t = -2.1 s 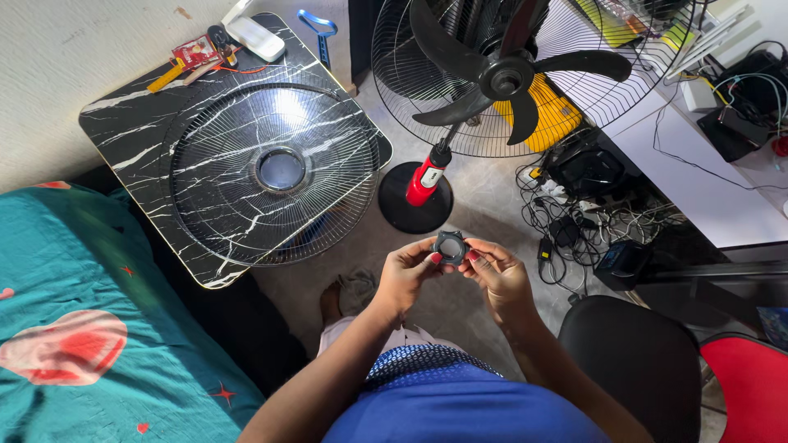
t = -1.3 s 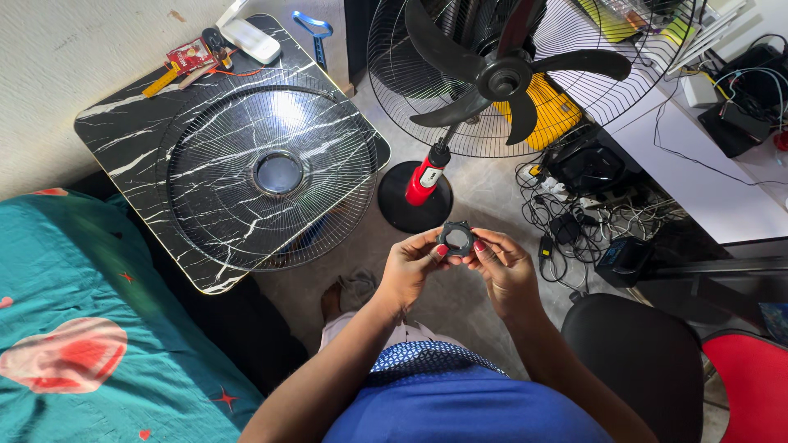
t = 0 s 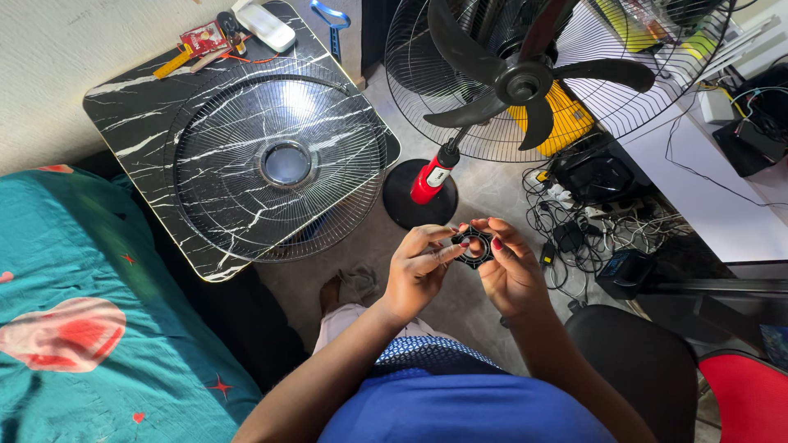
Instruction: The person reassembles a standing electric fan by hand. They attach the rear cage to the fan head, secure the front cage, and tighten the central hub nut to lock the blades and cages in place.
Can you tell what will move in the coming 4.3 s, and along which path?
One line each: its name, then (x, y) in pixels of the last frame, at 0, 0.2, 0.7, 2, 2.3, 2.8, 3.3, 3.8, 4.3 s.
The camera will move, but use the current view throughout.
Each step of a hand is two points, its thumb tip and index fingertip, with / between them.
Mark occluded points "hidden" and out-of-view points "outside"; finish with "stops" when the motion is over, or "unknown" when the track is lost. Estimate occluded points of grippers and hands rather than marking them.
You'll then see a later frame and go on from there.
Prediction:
black plastic ring nut: (473, 246) (471, 243) (454, 228) (438, 210) (457, 205) (453, 222) (440, 192) (439, 174) (435, 192)
red and black standing fan: (448, 155) (448, 155) (448, 155) (448, 155) (448, 155) (448, 155) (448, 155) (438, 139) (453, 155)
left hand: (456, 255)/(466, 245) (456, 258)/(465, 243) (444, 244)/(446, 230) (423, 221)/(430, 218) (447, 215)/(453, 216) (448, 232)/(452, 234) (440, 201)/(443, 200) (438, 181)/(441, 182) (436, 201)/(437, 201)
right hand: (496, 243)/(495, 225) (493, 245)/(494, 221) (492, 234)/(483, 217) (449, 217)/(446, 201) (472, 212)/(466, 194) (479, 216)/(474, 213) (446, 140)/(462, 124) (437, 131)/(441, 122) (450, 133)/(453, 133)

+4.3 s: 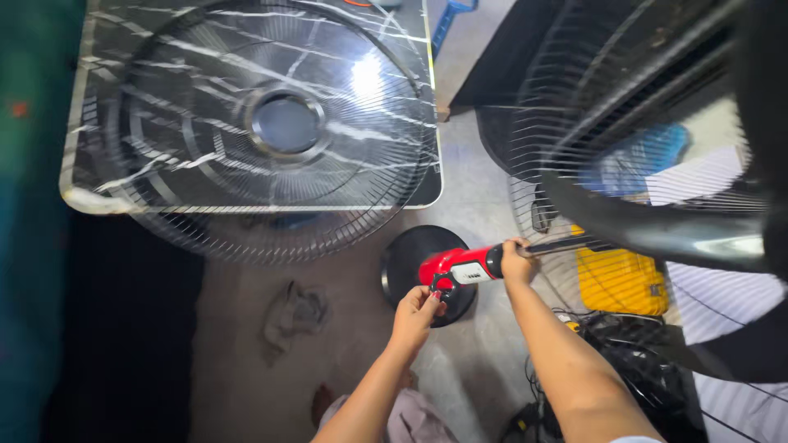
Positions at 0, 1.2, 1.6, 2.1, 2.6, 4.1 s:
black plastic ring nut: (443, 285) outside outside outside outside outside
left hand: (436, 297)/(438, 298) outside outside outside outside outside
right hand: (508, 237)/(511, 239) outside unknown

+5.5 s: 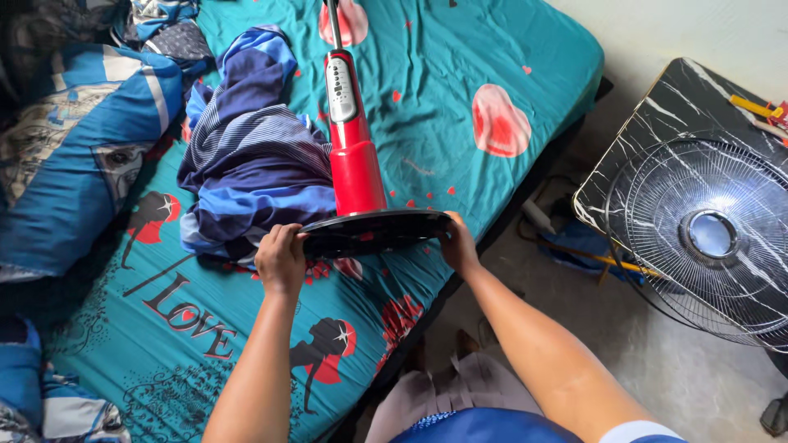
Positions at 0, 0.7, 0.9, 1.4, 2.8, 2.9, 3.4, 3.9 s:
red and black standing fan: (339, 57) (367, 26) (397, 23) (465, 30) (479, 22) (484, 24) (495, 22) (484, 31)
left hand: (305, 229)/(300, 226) (411, 189)/(403, 193) (426, 192)/(419, 191) (491, 192)/(516, 178) (498, 191)/(507, 172) (500, 190)/(509, 170) (492, 192)/(504, 174) (491, 196)/(501, 178)
right hand: (439, 229)/(438, 217) (506, 149)/(512, 130) (504, 190)/(508, 179) (500, 214)/(503, 207) (488, 210)/(489, 206) (488, 213)/(494, 209) (490, 219)/(501, 207) (481, 218)/(506, 204)

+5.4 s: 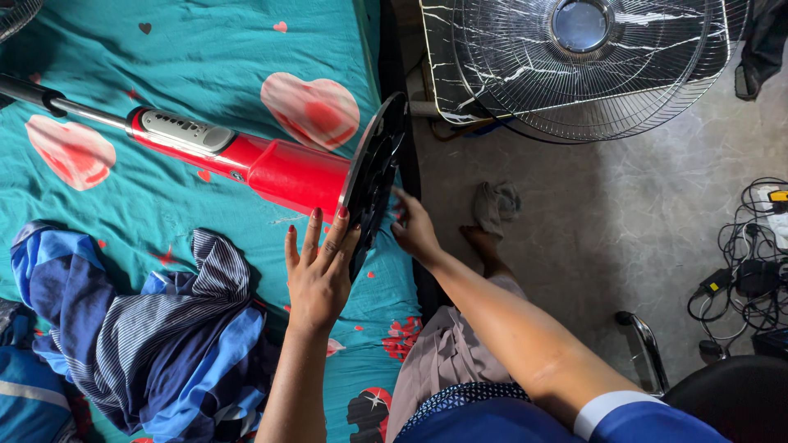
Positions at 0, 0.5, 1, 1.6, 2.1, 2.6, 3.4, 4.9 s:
red and black standing fan: (135, 122) (133, 122) (134, 121) (140, 116) (137, 112) (135, 117) (126, 126) (95, 143)
right hand: (397, 226)/(388, 196) (391, 231)/(377, 198) (378, 232)/(370, 209) (378, 186)/(373, 194) (370, 208)/(379, 182) (368, 204)/(376, 183) (369, 199)/(370, 191) (372, 192)/(373, 195)

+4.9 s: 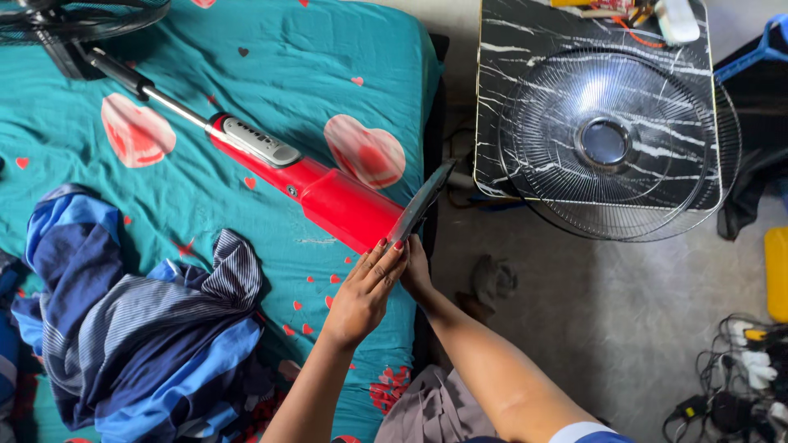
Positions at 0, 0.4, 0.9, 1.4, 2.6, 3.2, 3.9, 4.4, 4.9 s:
red and black standing fan: (217, 126) (194, 138) (236, 140) (235, 139) (336, 209) (428, 226) (765, 379) outside outside
left hand: (388, 280)/(405, 258) (390, 278)/(406, 262) (301, 179)/(288, 191) (295, 156)/(286, 155) (378, 239)/(356, 222) (464, 284)/(431, 222) (729, 439)/(719, 367) outside outside
right hand: (404, 241)/(400, 245) (450, 206)/(437, 208) (448, 239)/(458, 215) (461, 254)/(478, 221) (337, 233)/(342, 184) (417, 257)/(448, 192) (729, 393)/outside outside (780, 345)/outside

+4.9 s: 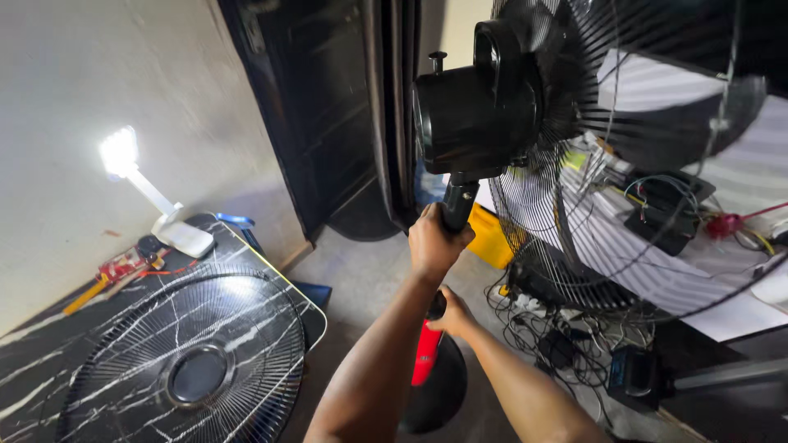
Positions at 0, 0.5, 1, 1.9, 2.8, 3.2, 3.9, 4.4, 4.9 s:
red and black standing fan: (437, 298) (443, 269) (443, 274) (447, 279) (442, 271) (432, 272) (429, 274) (412, 272) (408, 294)
left hand: (469, 232)/(448, 218) (463, 251)/(454, 240) (456, 258)/(447, 250) (426, 288)/(412, 294) (436, 246)/(422, 239) (417, 240)/(399, 225) (411, 303)/(415, 298) (409, 314)/(409, 308) (415, 286)/(415, 282)
right hand: (428, 326)/(434, 289) (437, 274)/(442, 254) (437, 280)/(439, 280) (502, 315)/(493, 311) (517, 251)/(505, 254) (500, 267)/(485, 275) (508, 220)/(514, 217) (490, 135)/(470, 158) (489, 149)/(472, 169)

